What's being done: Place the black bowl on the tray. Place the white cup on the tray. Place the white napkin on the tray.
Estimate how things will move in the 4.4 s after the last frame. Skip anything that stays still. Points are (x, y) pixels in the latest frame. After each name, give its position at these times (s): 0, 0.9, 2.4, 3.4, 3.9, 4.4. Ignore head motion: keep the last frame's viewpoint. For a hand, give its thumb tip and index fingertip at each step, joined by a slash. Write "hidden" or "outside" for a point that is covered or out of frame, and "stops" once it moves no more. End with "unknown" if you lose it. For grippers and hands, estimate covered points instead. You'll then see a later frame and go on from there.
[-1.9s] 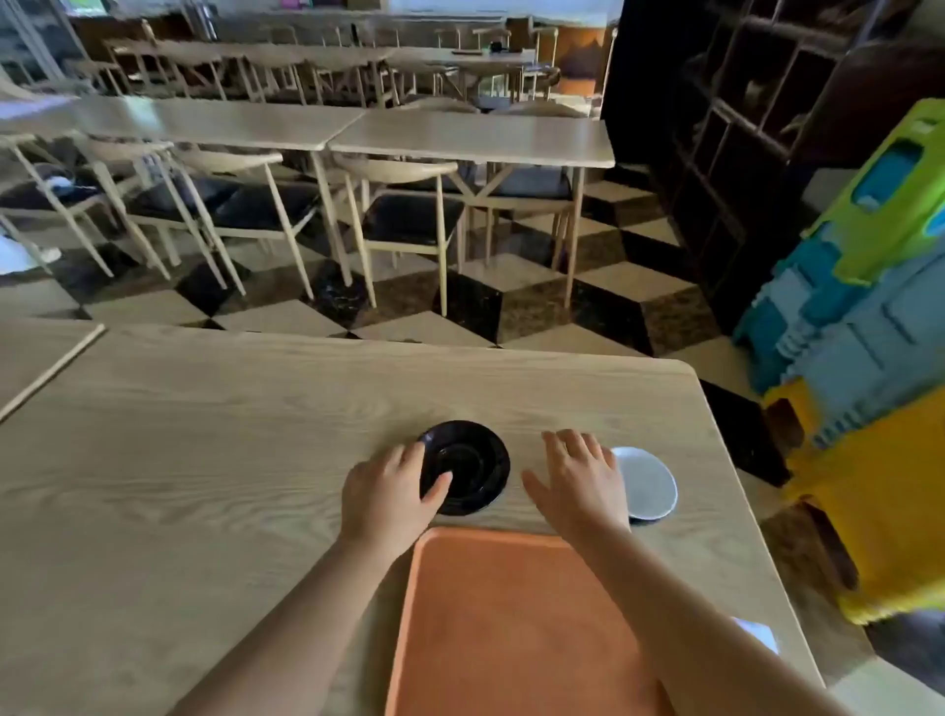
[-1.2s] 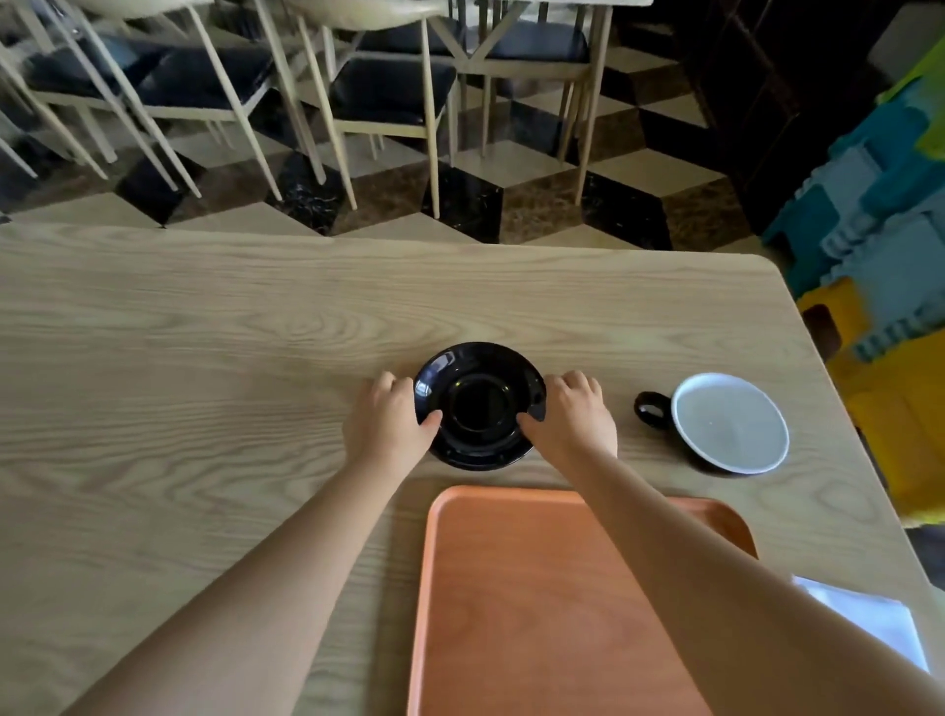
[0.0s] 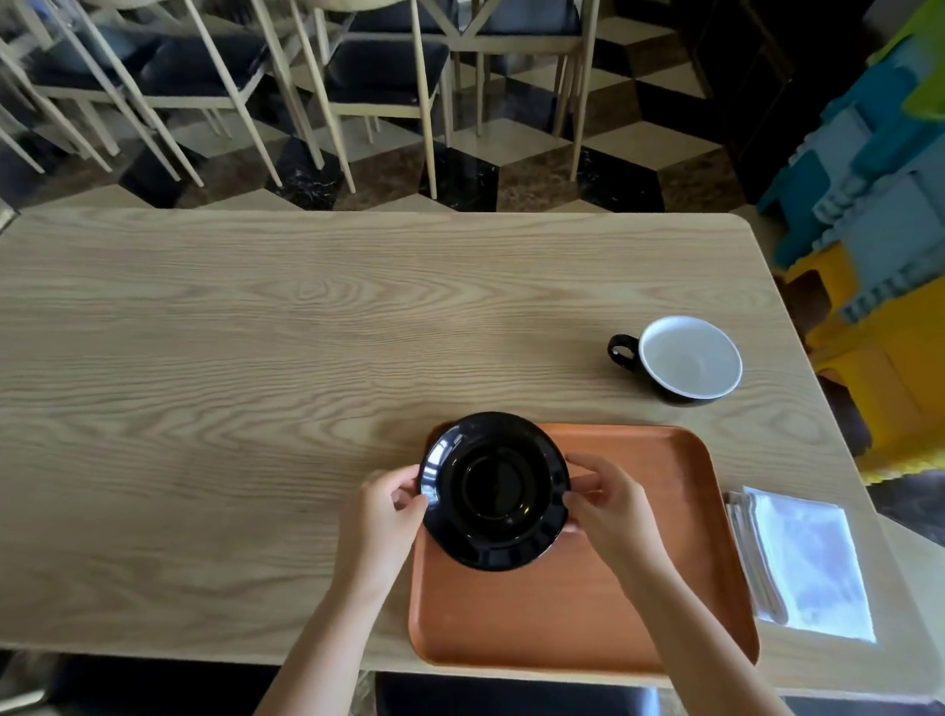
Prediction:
white cup with black handle: (688, 360) (688, 360) (669, 456) stops
folded white napkin: (802, 562) (802, 562) (802, 562) (802, 562) (800, 560) (830, 598)
left hand: (425, 497)/(434, 466) (575, 420)/(561, 373) (640, 506)/(619, 465) (792, 635)/(802, 557) (809, 667)/(767, 596) (796, 637)/(722, 543)
right hand: (571, 500)/(559, 460) (648, 439)/(659, 395) (698, 506)/(691, 457) (794, 543)/(813, 485) (857, 568)/(846, 569) (893, 612)/(900, 573)

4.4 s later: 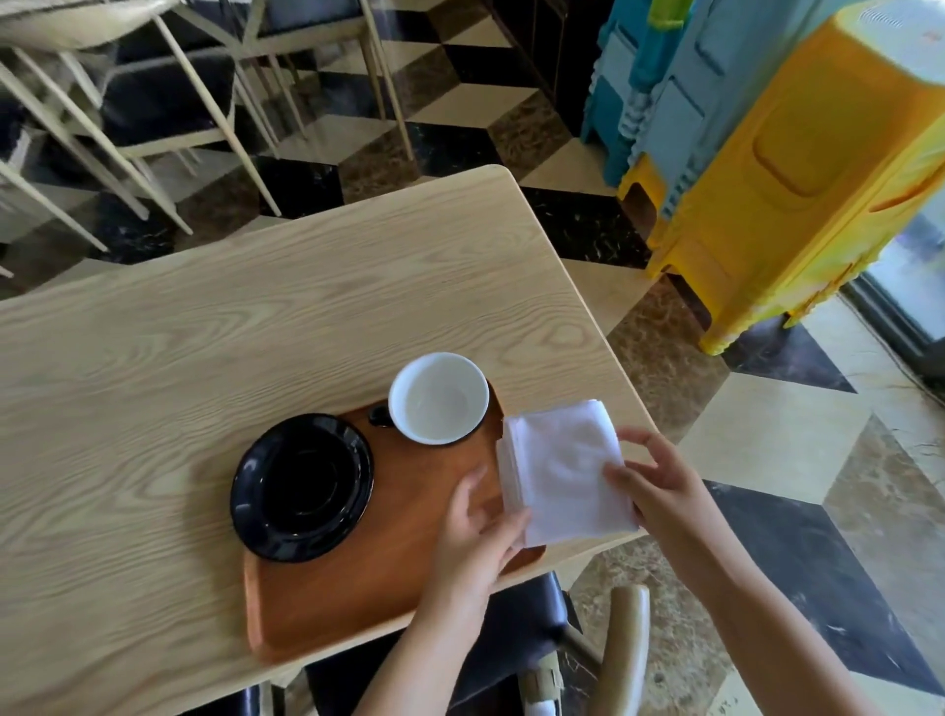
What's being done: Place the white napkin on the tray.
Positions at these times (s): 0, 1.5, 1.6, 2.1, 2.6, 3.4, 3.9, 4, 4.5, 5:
black shallow bowl: (301, 487) (301, 487) (301, 487) (310, 484) (313, 516) (326, 523) (318, 528) stops
white cup with black handle: (439, 399) (439, 399) (439, 399) (439, 399) (439, 399) (439, 399) (439, 399) (436, 400) (432, 404) (410, 420)
folded white napkin: (569, 472) (468, 513) stops
left hand: (538, 515)/(493, 460) (383, 574)/(384, 528) (317, 572)/(319, 528) (277, 572)/(259, 548) (273, 607)/(263, 586) (278, 623)/(265, 600) (376, 424)/(357, 393) (390, 411)/(372, 389) (388, 416)/(378, 397) (364, 433)/(354, 411)
right hand: (605, 465)/(600, 434) (419, 529)/(425, 503) (390, 542)/(383, 502) (355, 528)/(362, 514) (358, 564)/(363, 547) (375, 580)/(368, 556) (473, 396)/(478, 359) (476, 395)/(477, 367) (480, 395)/(466, 383) (455, 411)/(438, 390)

